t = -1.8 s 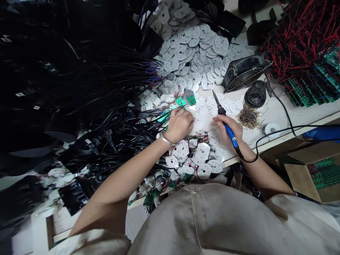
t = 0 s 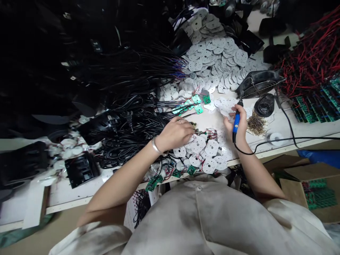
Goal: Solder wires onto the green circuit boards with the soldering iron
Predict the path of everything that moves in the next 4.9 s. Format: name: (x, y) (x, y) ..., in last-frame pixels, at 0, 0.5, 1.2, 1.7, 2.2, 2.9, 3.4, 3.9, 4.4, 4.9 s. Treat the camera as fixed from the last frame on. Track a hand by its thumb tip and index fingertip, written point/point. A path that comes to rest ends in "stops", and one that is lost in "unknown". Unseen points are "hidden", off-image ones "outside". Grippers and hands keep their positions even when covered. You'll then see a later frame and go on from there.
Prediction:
blue soldering iron: (237, 118) (222, 122) (218, 127) (216, 127) (267, 148) (270, 146) (239, 132) (232, 133) stops
white LED plate: (227, 113) (214, 113) (209, 119) stops
green circuit board with wires: (199, 109) (201, 107) (202, 114) (202, 120) (194, 124) (182, 129) (182, 130) stops
left hand: (192, 134)/(195, 136) (203, 110)/(198, 107) (204, 116)/(195, 119) (208, 114)/(205, 116) (199, 115)/(197, 116) (201, 112)/(199, 114) (200, 118)/(200, 120) stops
right hand: (225, 119)/(233, 106) (213, 121)/(214, 113) (213, 124)/(210, 118) (211, 123)/(208, 117) (264, 137)/(261, 133) (269, 135)/(264, 133) (234, 123)/(227, 123) (226, 124)/(220, 125) stops

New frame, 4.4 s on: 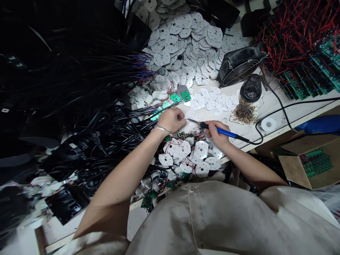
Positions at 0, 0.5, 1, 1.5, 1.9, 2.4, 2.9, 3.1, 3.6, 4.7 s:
blue soldering iron: (219, 130) (218, 131) (204, 132) (204, 133) (203, 133) (207, 136) (203, 134) (219, 131) (221, 133) (223, 131)
left hand: (183, 121)/(183, 121) (183, 121)/(182, 121) (183, 124)/(184, 124) (183, 122)/(183, 122) (186, 122)/(184, 125) (191, 123)/(192, 127) (185, 124)/(185, 124) stops
right hand: (209, 123)/(204, 124) (209, 124)/(204, 123) (195, 132)/(191, 124) (196, 131)/(192, 124) (198, 132)/(194, 125) (199, 136)/(196, 122) (198, 134)/(194, 127) (210, 128)/(206, 123) (211, 126)/(206, 127) (214, 124)/(209, 124)

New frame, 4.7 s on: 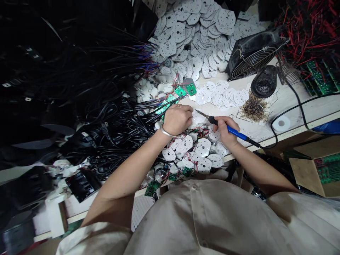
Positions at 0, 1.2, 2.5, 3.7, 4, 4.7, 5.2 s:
blue soldering iron: (228, 128) (225, 129) (212, 130) (216, 130) (218, 129) (210, 130) (209, 131)
short thin wire: hidden hidden hidden (59, 163) outside (176, 98) hidden
left hand: (190, 117)/(191, 120) (191, 117)/(190, 120) (192, 116)/(193, 116) (55, 158)/(63, 163) outside/(2, 173) (172, 100)/(175, 102) (193, 118)/(191, 121)
right hand: (219, 119)/(214, 120) (215, 122)/(212, 123) (203, 127)/(200, 121) (207, 127)/(206, 119) (208, 126)/(207, 118) (204, 126)/(199, 120) (204, 125)/(199, 120)

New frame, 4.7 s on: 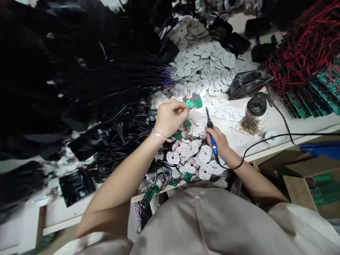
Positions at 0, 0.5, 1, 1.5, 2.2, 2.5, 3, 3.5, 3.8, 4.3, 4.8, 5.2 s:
blue soldering iron: (212, 139) (211, 139) (230, 139) (233, 137) (231, 138) (223, 136) (213, 139) (213, 138) (213, 138) (213, 138) (220, 136) (236, 136)
short thin wire: (189, 108) hidden hidden hidden hidden hidden (192, 124) (197, 124) hidden hidden hidden hidden
left hand: (185, 109)/(186, 111) (198, 127)/(196, 130) (197, 128)/(197, 132) (196, 128)/(196, 132) (196, 128)/(196, 131) (196, 129)/(196, 131) (175, 127)/(177, 122) (193, 126)/(194, 127) (200, 125)/(198, 127) (199, 129)/(197, 132) stops
right hand: (207, 135)/(203, 129) (208, 134)/(203, 129) (222, 133)/(217, 128) (224, 131)/(217, 132) (222, 132)/(216, 133) (217, 134)/(212, 128) (209, 136)/(204, 130) (209, 135)/(204, 129) (209, 134)/(204, 128) (208, 135)/(204, 127) (214, 135)/(211, 127) (227, 129)/(220, 131)

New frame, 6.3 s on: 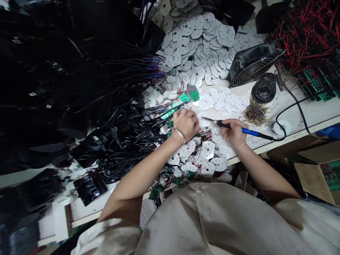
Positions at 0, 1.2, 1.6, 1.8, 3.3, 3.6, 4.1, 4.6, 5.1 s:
blue soldering iron: (240, 130) (212, 109) (211, 116) (210, 118) (213, 121) (217, 121) (221, 120) (263, 132) (276, 138)
white LED plate: (205, 120) (186, 153) (180, 152) (180, 152) hidden hidden hidden hidden hidden
white LED plate: hidden hidden (200, 115) (199, 119) (204, 122) (208, 119) stops
left hand: (198, 123)/(196, 126) (173, 155)/(176, 158) (171, 138)/(176, 137) (177, 115)/(180, 117) (198, 128)/(201, 119) (203, 124)/(204, 122) (208, 126)/(210, 128) (197, 106)/(196, 110) (201, 109)/(199, 111)
right hand: (230, 121)/(222, 123) (204, 108)/(205, 97) (206, 121)/(201, 107) (207, 123)/(201, 108) (207, 120)/(204, 110) (211, 118)/(206, 113) (215, 115)/(209, 110) (254, 126)/(254, 118) (272, 127)/(270, 125)

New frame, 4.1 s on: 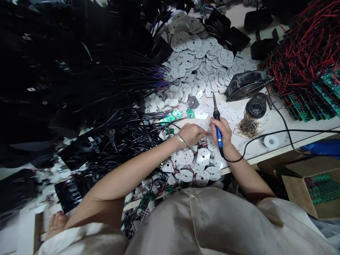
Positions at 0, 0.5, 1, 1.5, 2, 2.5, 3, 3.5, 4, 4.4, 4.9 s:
blue soldering iron: (218, 130) (256, 145) (266, 151) (264, 153) (231, 146) (226, 146) (224, 148) (226, 148) (214, 140) (213, 141) (226, 146)
left hand: (205, 134)/(207, 137) (197, 116)/(196, 119) (200, 118)/(198, 120) (198, 124)/(197, 127) stops
right hand: (213, 125)/(208, 120) (248, 138)/(248, 131) (264, 141)/(262, 138) (258, 143)/(256, 139) (224, 140)/(221, 137) (219, 141)/(217, 139) (217, 142)/(214, 139) (219, 142)/(217, 138) (209, 137)/(206, 130) (209, 137)/(206, 130) (219, 142)/(216, 137)

